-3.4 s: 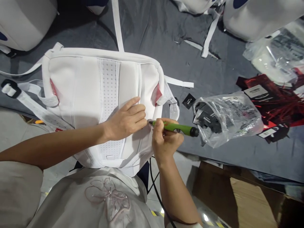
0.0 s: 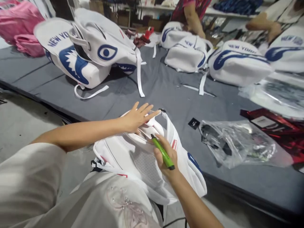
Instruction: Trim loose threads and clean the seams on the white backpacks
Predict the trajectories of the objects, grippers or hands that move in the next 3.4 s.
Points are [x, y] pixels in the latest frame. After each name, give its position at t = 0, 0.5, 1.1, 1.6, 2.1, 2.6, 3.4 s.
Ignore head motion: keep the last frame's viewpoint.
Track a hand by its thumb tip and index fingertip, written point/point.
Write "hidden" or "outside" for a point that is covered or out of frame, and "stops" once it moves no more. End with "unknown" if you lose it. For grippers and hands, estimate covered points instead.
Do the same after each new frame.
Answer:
white backpack with mesh back panel: [147, 158] [144, 152] [144, 153] [147, 150] [146, 148] [148, 148] [143, 146]
green corded thread-burning tool: [163, 153] [160, 144] [158, 121] [160, 123] [162, 126] [161, 139] [157, 138]
left hand: [139, 132]/[159, 112] [143, 128]/[158, 114] [143, 129]/[158, 112] [145, 129]/[157, 113] [147, 128]/[157, 113] stops
right hand: [151, 148]/[153, 137] [152, 144]/[151, 137] [150, 133]/[154, 117] [153, 131]/[156, 117] [154, 131]/[158, 119] [158, 138]/[155, 135] [154, 139]/[148, 134]

